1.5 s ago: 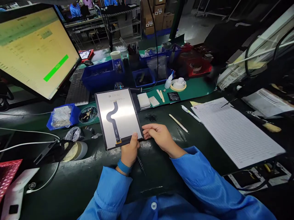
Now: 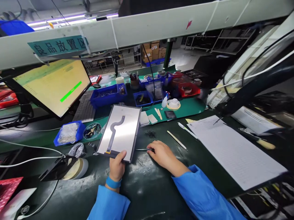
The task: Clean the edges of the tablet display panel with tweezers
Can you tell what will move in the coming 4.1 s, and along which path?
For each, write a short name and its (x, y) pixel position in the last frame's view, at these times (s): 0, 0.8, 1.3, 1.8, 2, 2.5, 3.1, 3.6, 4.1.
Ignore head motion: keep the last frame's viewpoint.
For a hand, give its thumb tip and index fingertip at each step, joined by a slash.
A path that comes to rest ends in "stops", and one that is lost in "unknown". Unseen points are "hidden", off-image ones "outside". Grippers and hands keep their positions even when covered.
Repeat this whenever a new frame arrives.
tablet display panel with flex cable: (120, 133) (136, 137) (127, 143) (123, 140) (124, 140) (123, 139) (131, 143) (134, 147) (144, 157)
left hand: (124, 149)/(119, 140) (115, 147)/(122, 144) (140, 152)/(143, 151) (129, 149)/(125, 142) (129, 148)/(124, 141) (130, 146)/(125, 140) (133, 155)/(131, 152) (133, 160)/(130, 165) (140, 171)/(137, 164)
right hand: (149, 151)/(146, 150) (159, 134)/(156, 138) (147, 145)/(143, 150) (149, 146)/(145, 149) (148, 146)/(143, 149) (147, 148)/(142, 150) (161, 135)/(151, 137) (157, 141)/(149, 145) (158, 140)/(156, 147)

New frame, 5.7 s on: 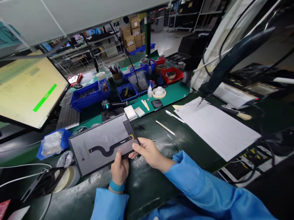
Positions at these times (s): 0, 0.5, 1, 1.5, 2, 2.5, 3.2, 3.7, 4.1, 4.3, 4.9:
tablet display panel with flex cable: (104, 145) (108, 141) (112, 142) (113, 142) (106, 142) (107, 143) (107, 139) (107, 143) (107, 148) (108, 150) (110, 145)
left hand: (117, 151)/(125, 147) (118, 147)/(117, 142) (124, 151)/(117, 140) (125, 152)/(119, 142) (125, 155)/(125, 156) (128, 153)/(127, 154) (121, 148)/(113, 139) (127, 153)/(126, 153) (130, 154)/(130, 154) stops
right hand: (132, 145)/(129, 148) (130, 153)/(126, 153) (142, 134)/(138, 134) (148, 128)/(145, 130) (144, 128)/(147, 132) (144, 127)/(146, 130) (145, 127)/(144, 127) (144, 126)/(145, 129) (143, 126)/(145, 128) (144, 126)/(146, 127) (146, 127)/(147, 128)

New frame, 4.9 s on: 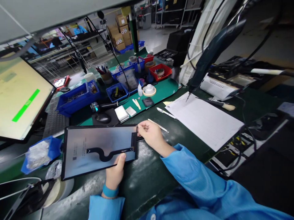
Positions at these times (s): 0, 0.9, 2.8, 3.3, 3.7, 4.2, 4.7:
tablet display panel with flex cable: (101, 150) (101, 144) hidden hidden (133, 180) (128, 190) (121, 186)
left hand: (124, 154)/(125, 154) (115, 149)/(108, 142) unknown
right hand: (137, 127)/(138, 128) (135, 136)/(133, 136) unknown

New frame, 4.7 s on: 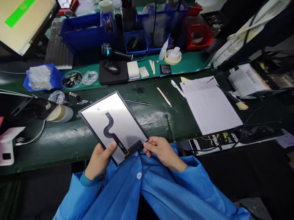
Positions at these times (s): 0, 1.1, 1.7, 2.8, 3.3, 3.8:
tablet display panel with flex cable: (114, 127) (114, 126) (134, 159) (130, 151) (97, 147) (111, 138)
left hand: (116, 142)/(118, 137) (116, 137)/(117, 132) (118, 139)/(125, 134) (121, 130)/(125, 128) (121, 135)/(134, 139) (134, 159)/(136, 143)
right hand: (143, 143)/(145, 147) (143, 152)/(141, 155) (149, 132)/(146, 134) (155, 137)/(146, 129) (144, 127)/(143, 115) (142, 134)/(136, 130)

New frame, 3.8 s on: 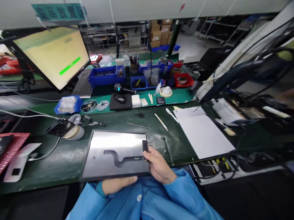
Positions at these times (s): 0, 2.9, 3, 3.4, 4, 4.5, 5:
tablet display panel with flex cable: (116, 155) (114, 109) (117, 111) stops
right hand: (142, 152)/(138, 148) (135, 120)/(137, 125) (135, 120)/(137, 125) (138, 120)/(137, 122) (138, 123)/(135, 124) (138, 123)/(137, 124) (135, 121)/(137, 124)

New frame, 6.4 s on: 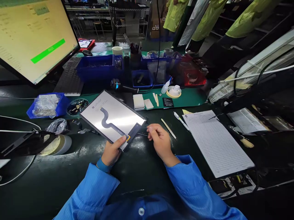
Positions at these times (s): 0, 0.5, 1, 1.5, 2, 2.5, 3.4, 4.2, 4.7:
left hand: (125, 135)/(125, 130) (128, 141)/(130, 130) (126, 141)/(128, 128) (126, 139)/(128, 127) (125, 136)/(126, 132) (128, 138)/(127, 134) (125, 135)/(125, 134) (129, 137)/(128, 133) (125, 135)/(125, 132)
right hand: (148, 128)/(147, 130) (137, 137)/(139, 138) (139, 139)/(139, 138) (139, 140)/(138, 140) (139, 137)/(138, 140) (137, 136)/(139, 137) (134, 152)/(132, 156) (136, 137)/(137, 140) (135, 148)/(131, 151)

